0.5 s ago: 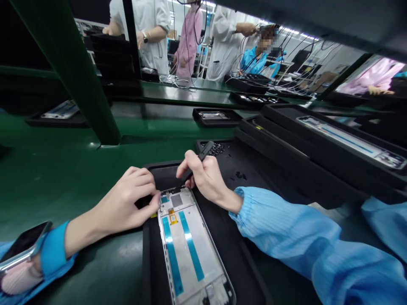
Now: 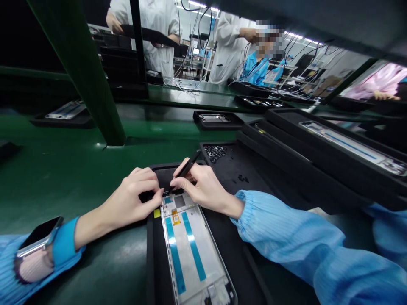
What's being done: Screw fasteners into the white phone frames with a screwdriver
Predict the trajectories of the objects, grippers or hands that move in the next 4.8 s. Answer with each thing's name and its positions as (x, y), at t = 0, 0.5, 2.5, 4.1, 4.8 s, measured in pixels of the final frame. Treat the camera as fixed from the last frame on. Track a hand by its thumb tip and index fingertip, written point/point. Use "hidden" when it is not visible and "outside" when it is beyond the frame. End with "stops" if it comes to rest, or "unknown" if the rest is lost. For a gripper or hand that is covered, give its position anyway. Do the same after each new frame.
black tweezers: (186, 169) (175, 178) (181, 146) (216, 146) (217, 152)
black tray with white phone frame: (193, 248) (193, 248) hidden (125, 106) (125, 106)
right hand: (170, 180)/(174, 179) (165, 187)/(167, 188) (168, 148)/(169, 150) (215, 152)/(212, 152) (211, 158)/(208, 157)

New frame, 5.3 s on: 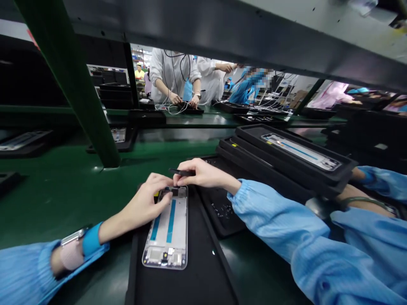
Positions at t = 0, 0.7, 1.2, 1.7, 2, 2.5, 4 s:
black tweezers: (183, 173) (183, 173) (179, 180) (181, 172) (181, 173) (175, 183) (168, 201)
black tray with white phone frame: (173, 239) (173, 239) (173, 239) (173, 239) (173, 239) (175, 250) (186, 256)
left hand: (170, 189)/(175, 187) (170, 187)/(170, 192) (166, 186)/(169, 182) (163, 189)/(171, 175) (159, 189)/(167, 178) (154, 198)/(162, 182) (157, 210)/(166, 205)
right hand: (181, 181)/(178, 182) (169, 184)/(170, 185) (171, 183)/(170, 185) (175, 179)/(176, 184) (177, 176)/(177, 180) (169, 186)/(169, 189) (171, 203)/(167, 203)

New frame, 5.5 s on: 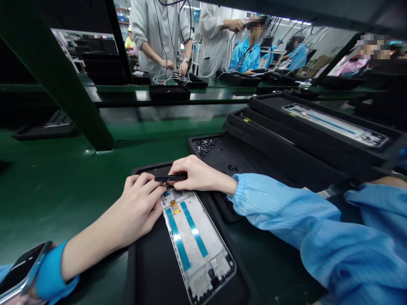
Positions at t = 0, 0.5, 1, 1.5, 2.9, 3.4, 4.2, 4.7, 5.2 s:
black tweezers: (170, 178) (170, 177) (170, 179) (171, 174) (169, 183) (172, 174) (187, 161) (190, 153) (185, 158)
left hand: (161, 197)/(166, 195) (162, 197)/(166, 195) (165, 185)/(167, 186) (165, 183)/(168, 184) (160, 187)/(166, 187) (163, 188)/(167, 190) (164, 191)/(168, 191) (167, 183)/(169, 186) (167, 184)/(168, 189)
right hand: (174, 183)/(171, 184) (172, 184)/(173, 185) (173, 185)/(169, 184) (170, 180)/(167, 181) (174, 187)/(171, 186) (172, 181)/(169, 182) (175, 149)/(174, 169) (172, 157)/(180, 166) (171, 168)/(177, 168)

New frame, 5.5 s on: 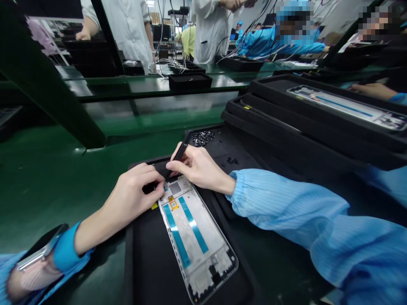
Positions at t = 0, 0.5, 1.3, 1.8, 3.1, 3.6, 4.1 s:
black tweezers: (179, 155) (179, 155) (177, 155) (175, 159) (188, 140) hidden (230, 127)
black tray with white phone frame: (188, 238) (188, 238) (188, 238) (188, 238) hidden (125, 99) (125, 99)
right hand: (165, 166)/(172, 165) (166, 166)/(171, 165) (162, 167)/(171, 166) (163, 171)/(169, 172) (174, 139)/(180, 144) unknown

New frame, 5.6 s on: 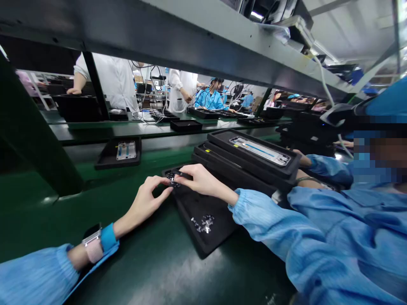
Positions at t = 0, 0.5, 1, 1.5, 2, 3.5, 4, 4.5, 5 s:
black tweezers: (182, 175) (197, 168) (190, 176) (204, 192) (202, 194) (208, 195) (211, 197) (198, 208) (194, 217)
small black component: (172, 181) (170, 189) (174, 191) (189, 213) (184, 210) (182, 206) (181, 206) (185, 212) (184, 216)
left hand: (170, 188)/(171, 184) (171, 187)/(171, 191) (173, 189)/(175, 191) (190, 214)/(189, 220) (186, 210)/(185, 214) (183, 205)/(183, 208) (183, 204)/(183, 206) (186, 208)/(186, 215) (186, 217)/(185, 223)
right hand: (176, 178)/(179, 180) (197, 172)/(190, 173) (198, 177)/(190, 177) (188, 202)/(186, 203) (185, 208)/(185, 208) (203, 210)/(200, 210) (209, 212)/(208, 217) (189, 210)/(184, 202) (198, 218)/(188, 207)

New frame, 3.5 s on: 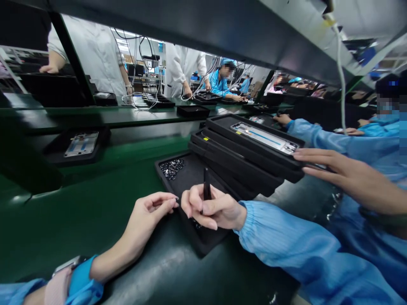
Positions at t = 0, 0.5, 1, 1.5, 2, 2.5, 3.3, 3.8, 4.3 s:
black tweezers: (207, 191) (211, 194) (195, 203) (190, 213) (185, 211) (185, 208) (189, 202) (188, 198) (188, 198)
small black component: (177, 201) (176, 201) (180, 207) (179, 212) (180, 217) (182, 215) (182, 209) (182, 209) (181, 212)
left hand: (178, 200)/(178, 202) (179, 200)/(179, 200) (181, 204)/(182, 210) (182, 213)/(181, 218) (181, 216)/(182, 221) (180, 213)/(182, 218) (185, 208)/(183, 213) (183, 209)/(182, 216) (180, 212)/(181, 221)
right hand: (201, 209)/(197, 208) (208, 212)/(207, 216) (185, 205)/(180, 197) (195, 213)/(184, 203) (191, 214)/(183, 201) (191, 212)/(182, 198) (186, 206)/(185, 194) (185, 205)/(185, 195) (183, 208)/(181, 200)

